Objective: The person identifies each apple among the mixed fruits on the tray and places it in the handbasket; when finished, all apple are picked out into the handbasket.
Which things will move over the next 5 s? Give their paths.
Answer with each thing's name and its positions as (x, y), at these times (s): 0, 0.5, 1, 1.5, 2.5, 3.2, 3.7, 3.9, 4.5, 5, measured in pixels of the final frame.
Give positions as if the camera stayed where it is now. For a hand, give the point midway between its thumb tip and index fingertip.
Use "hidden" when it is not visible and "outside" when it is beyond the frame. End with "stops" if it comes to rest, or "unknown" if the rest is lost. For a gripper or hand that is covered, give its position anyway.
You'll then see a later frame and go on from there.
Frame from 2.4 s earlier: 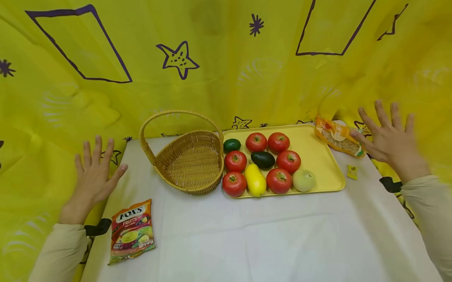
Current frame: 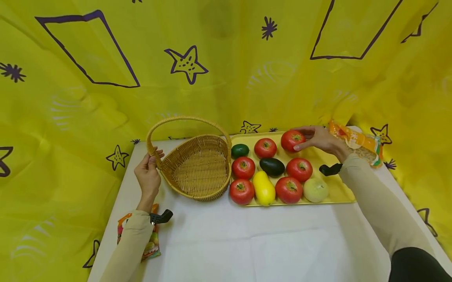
red apple: (292, 141) (289, 135) (264, 150) (240, 162) (196, 164) (188, 156) stops
right hand: (297, 139) (293, 133) (268, 147) (242, 161) (197, 163) (189, 154) stops

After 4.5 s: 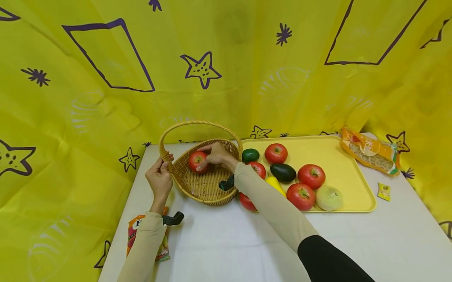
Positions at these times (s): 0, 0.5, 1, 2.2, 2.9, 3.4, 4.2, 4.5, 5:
red apple: (311, 176) (311, 176) (311, 176) (311, 176) (311, 176) (312, 175) (312, 160) (304, 153) (276, 154)
right hand: (200, 160) (201, 160) (200, 161) (280, 158) (316, 167) (315, 174) (317, 159) (308, 151) (281, 152)

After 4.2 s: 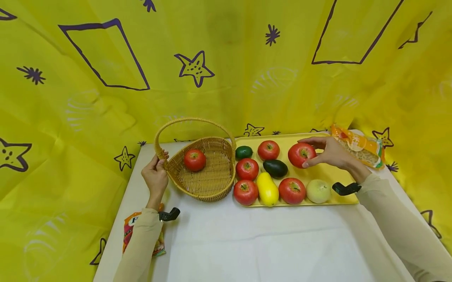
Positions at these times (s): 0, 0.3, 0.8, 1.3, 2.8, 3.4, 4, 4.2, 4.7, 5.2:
red apple: (302, 155) (293, 148) (267, 150) (239, 159) (206, 161) (206, 154) (209, 152) stops
right hand: (306, 154) (297, 147) (272, 148) (244, 157) (207, 159) (207, 155) (211, 154) (211, 155) (215, 154) (216, 154)

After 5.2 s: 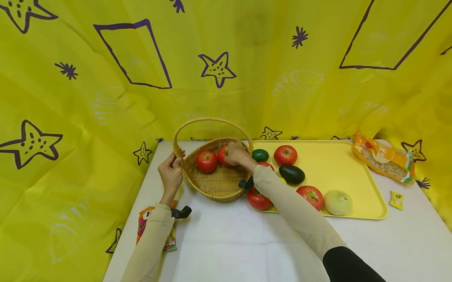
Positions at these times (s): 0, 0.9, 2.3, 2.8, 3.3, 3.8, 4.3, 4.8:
red apple: (311, 197) (311, 197) (310, 200) (310, 199) (308, 191) (299, 177) (274, 169) (240, 171)
right hand: (232, 156) (261, 162) (313, 199) (310, 201) (308, 192) (303, 177) (278, 167) (243, 169)

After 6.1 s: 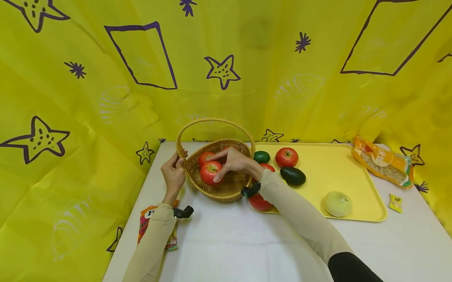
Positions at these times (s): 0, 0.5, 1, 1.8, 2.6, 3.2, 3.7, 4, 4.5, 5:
red apple: (212, 173) (212, 178) (212, 182) stops
right hand: (213, 171) (213, 176) (212, 180) (214, 181) (218, 178) (250, 163) (286, 145) (291, 149) (289, 153) (286, 155)

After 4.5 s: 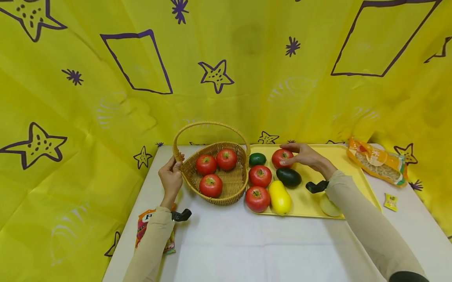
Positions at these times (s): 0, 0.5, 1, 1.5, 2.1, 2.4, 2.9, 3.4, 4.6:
red apple: (282, 159) (282, 158) (281, 157) (276, 150) (259, 162) (252, 169) (239, 178) (232, 179) (229, 183)
right hand: (284, 155) (282, 156) (284, 154) (278, 147) (262, 160) (256, 167) (242, 176) (234, 178) (228, 182)

